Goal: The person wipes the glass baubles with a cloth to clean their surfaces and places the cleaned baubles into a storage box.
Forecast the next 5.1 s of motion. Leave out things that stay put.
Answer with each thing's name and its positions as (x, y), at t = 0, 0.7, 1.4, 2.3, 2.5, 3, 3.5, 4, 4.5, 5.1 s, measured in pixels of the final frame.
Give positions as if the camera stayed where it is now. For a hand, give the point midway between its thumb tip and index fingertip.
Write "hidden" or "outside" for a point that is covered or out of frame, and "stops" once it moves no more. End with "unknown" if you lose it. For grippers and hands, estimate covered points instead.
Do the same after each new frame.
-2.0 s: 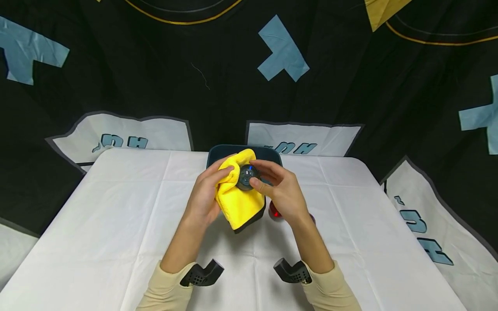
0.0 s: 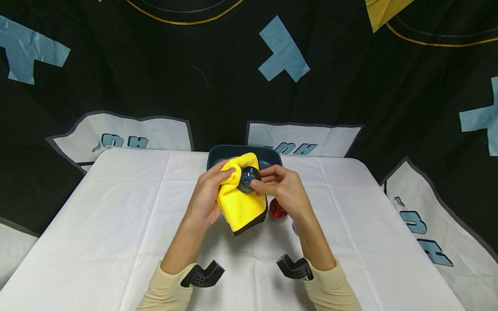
yellow cloth: (239, 199) (240, 200) (241, 199) (240, 199) (241, 199) (241, 199) (240, 199) (241, 200) (240, 199) (229, 192)
left hand: (236, 164) (238, 165) (237, 164) (236, 164) (237, 164) (237, 165) (236, 165) (237, 166) (238, 166) (223, 160)
right hand: (256, 178) (253, 176) (254, 172) (256, 177) (257, 178) (256, 177) (255, 177) (252, 177) (253, 179) (243, 171)

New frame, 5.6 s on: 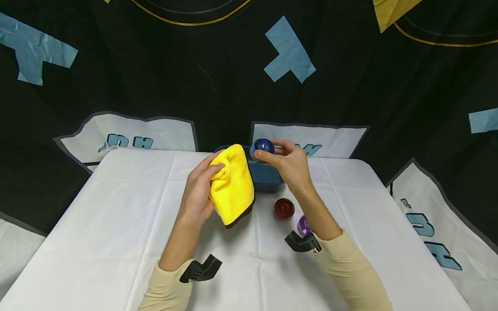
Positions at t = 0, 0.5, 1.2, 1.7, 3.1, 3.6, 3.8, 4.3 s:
yellow cloth: (232, 185) (223, 182) (220, 181) (223, 182) stops
blue glass ball: (262, 150) (268, 138) (261, 151) (262, 159) (270, 162) stops
left hand: (223, 157) (216, 155) (213, 154) (215, 155) stops
right hand: (264, 146) (270, 134) (262, 150) (263, 157) (270, 149) (287, 157) (296, 165) (313, 197)

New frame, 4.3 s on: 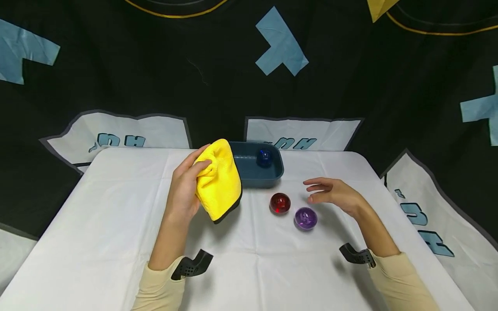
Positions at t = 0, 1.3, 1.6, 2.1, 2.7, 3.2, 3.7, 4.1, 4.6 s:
yellow cloth: (219, 181) (222, 183) (223, 183) (225, 184) (228, 188) stops
purple glass ball: (306, 219) (305, 218) (306, 204) (280, 177) (242, 168) (240, 173) stops
left hand: (211, 153) (214, 154) (215, 155) (218, 155) (221, 156) (223, 156) (226, 158) stops
right hand: (308, 191) (305, 215) (305, 202) (280, 175) (243, 164) (237, 170) (239, 171) stops

